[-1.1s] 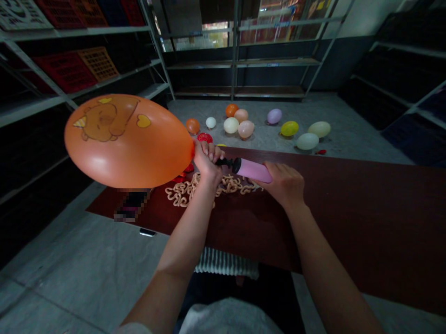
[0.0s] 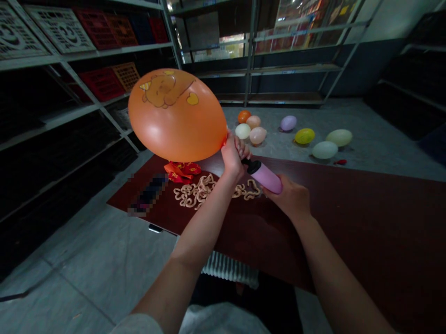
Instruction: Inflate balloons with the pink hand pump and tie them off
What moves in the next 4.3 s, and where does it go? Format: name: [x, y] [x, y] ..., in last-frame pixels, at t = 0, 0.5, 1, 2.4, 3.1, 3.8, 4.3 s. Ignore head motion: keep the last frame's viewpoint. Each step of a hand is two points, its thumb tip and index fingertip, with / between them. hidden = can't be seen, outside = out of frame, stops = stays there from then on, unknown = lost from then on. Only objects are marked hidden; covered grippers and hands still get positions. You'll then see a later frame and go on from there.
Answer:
orange balloon with cartoon print: [178, 116] [153, 141] [81, 129] [148, 98] [141, 133] [151, 109] [144, 134]
pink hand pump: [265, 176] [248, 180] [240, 182] [252, 181] [249, 184] [256, 181] [249, 185]
left hand: [228, 128]/[237, 148] [207, 143]/[217, 159] [186, 142]/[198, 163] [223, 130]/[229, 152] [191, 138]/[197, 151] [204, 124]/[212, 140] [214, 147]/[222, 165]
right hand: [262, 185]/[274, 179] [251, 191]/[256, 175] [240, 196]/[241, 175] [251, 192]/[259, 183] [249, 189]/[256, 179] [252, 186]/[262, 177] [241, 190]/[246, 172]

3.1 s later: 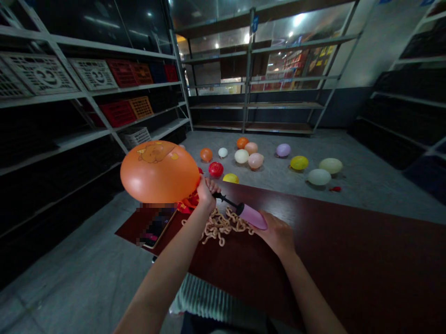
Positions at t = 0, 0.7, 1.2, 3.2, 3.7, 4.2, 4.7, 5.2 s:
orange balloon with cartoon print: [160, 172] [172, 154] [166, 175] [256, 156] [266, 162] [280, 166] [295, 168] [299, 170]
pink hand pump: [252, 216] [258, 213] [252, 218] [202, 204] stops
short beige cord: hidden hidden hidden hidden hidden hidden [257, 225] [269, 190]
left hand: [202, 174]/[207, 187] [214, 164]/[221, 178] [223, 185]/[229, 202] [233, 201]/[236, 201] [257, 209]/[253, 209] [263, 215]/[258, 207] [260, 223]/[259, 221] [273, 194]/[271, 190]
right hand: [253, 223]/[259, 212] [256, 220]/[264, 211] [246, 225]/[250, 207] [239, 204]/[228, 190] [264, 210]/[257, 208] [268, 210]/[266, 208] [278, 206]/[276, 202] [282, 206]/[280, 202]

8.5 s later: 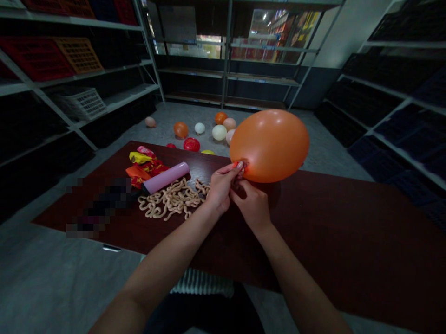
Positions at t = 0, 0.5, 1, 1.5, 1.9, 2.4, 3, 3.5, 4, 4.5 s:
orange balloon with cartoon print: [269, 146] [267, 142] [236, 147] [257, 143] [260, 145] [263, 143] [273, 135] [270, 144] [264, 140] [259, 140]
short beige cord: [239, 172] [260, 170] [276, 179] [264, 178] [259, 175] [244, 170] [252, 175] [248, 181] [239, 167] [255, 170]
left hand: [244, 164]/[243, 164] [242, 161]/[246, 164] [262, 196]/[271, 196] [255, 180]/[254, 174] [250, 173]/[248, 173] [241, 162]/[235, 163] [253, 173]/[248, 175] [257, 177]/[257, 176] [239, 160]/[247, 180] [255, 178]/[260, 171]
right hand: [232, 189]/[232, 186] [273, 169]/[272, 179] [280, 167]/[279, 179] [271, 173]/[271, 183] [272, 172]/[268, 183] [259, 181]/[257, 176] [264, 178]/[260, 174] [248, 184]/[246, 183] [252, 178]/[249, 179] [262, 176]/[259, 176]

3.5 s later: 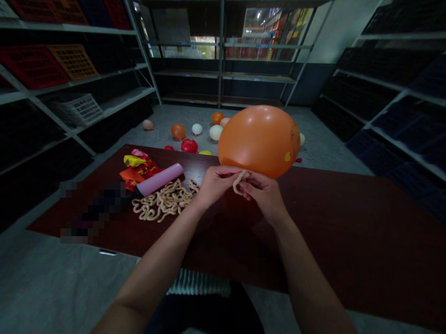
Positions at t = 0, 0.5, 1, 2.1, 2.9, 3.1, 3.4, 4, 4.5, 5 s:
orange balloon with cartoon print: [259, 141] [252, 138] [248, 138] [264, 146] [253, 143] [257, 138] [252, 144] [260, 146] [251, 144] [255, 133]
short beige cord: [239, 179] [230, 166] [246, 168] [242, 168] [242, 163] [236, 161] [232, 165] [240, 170] [225, 171] [227, 170]
left hand: [247, 175]/[248, 174] [229, 159]/[238, 178] [246, 177]/[251, 169] [246, 171]/[240, 166] [246, 173]/[247, 173] [240, 168]/[240, 170] [228, 159]/[228, 167] [237, 163]/[241, 162] [211, 151]/[220, 160] [213, 150]/[221, 162]
right hand: [239, 182]/[238, 181] [243, 176]/[240, 178] [253, 173]/[250, 173] [250, 174]/[247, 173] [248, 173]/[245, 171] [243, 175]/[241, 177] [239, 177]/[237, 181] [244, 175]/[243, 180] [234, 182]/[234, 188] [238, 180]/[236, 185]

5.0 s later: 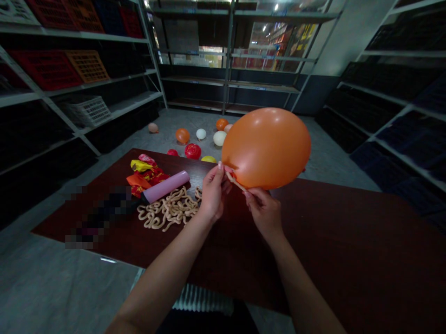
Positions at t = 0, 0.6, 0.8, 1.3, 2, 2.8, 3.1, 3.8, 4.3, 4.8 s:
orange balloon with cartoon print: [266, 148] [244, 118] [240, 99] [237, 167] stops
pink hand pump: [166, 187] [166, 187] [166, 187] [166, 187] [164, 192] [230, 205] [232, 211] [242, 203] [250, 195] [257, 190]
short beige cord: [236, 182] [252, 155] [230, 120] hidden hidden hidden hidden hidden hidden hidden
small orange balloon: [136, 181] [136, 181] [136, 181] [136, 181] [136, 181] [136, 181] [155, 184] [191, 180] [224, 177] [240, 183]
left hand: [223, 162]/[230, 174] [245, 149]/[252, 153] [248, 134]/[247, 122] [209, 160]/[208, 151] [157, 200]/[155, 183] [162, 193]/[169, 185] [157, 191]/[162, 187] unknown
right hand: [246, 192]/[244, 197] [248, 196]/[238, 189] [249, 194]/[240, 188] [241, 198]/[232, 193] [233, 204]/[226, 200] [224, 203]/[235, 185] [232, 198]/[226, 201] [242, 190]/[231, 190] [252, 186]/[240, 184] [265, 183]/[249, 179]

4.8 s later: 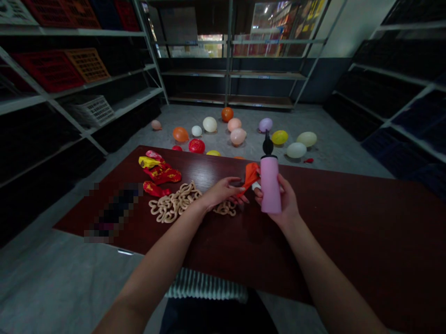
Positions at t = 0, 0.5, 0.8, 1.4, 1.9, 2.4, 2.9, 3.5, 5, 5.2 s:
pink hand pump: [270, 181] [258, 196] [248, 211] [252, 210] [252, 211] [250, 212] [241, 214] [229, 194] [232, 191] [228, 190]
small orange balloon: [250, 175] [215, 164] [184, 158] [204, 162] [202, 161] [207, 162] [191, 174] [161, 175] [173, 162] [167, 161]
left hand: [247, 188]/[244, 185] [206, 157]/[210, 154] [195, 157]/[198, 152] [211, 157]/[217, 157] [209, 155]/[216, 156] [206, 153]/[219, 156] [202, 153]/[215, 155] [164, 152]/[177, 167] [191, 158]/[200, 177] [183, 156]/[195, 175]
right hand: [277, 174]/[259, 171] [263, 184]/[243, 182] [248, 199]/[233, 206] [250, 197]/[233, 202] [252, 196]/[232, 198] [251, 197]/[233, 203] [235, 212]/[234, 198] [235, 203]/[240, 183] [238, 198]/[240, 184] [235, 197]/[237, 183]

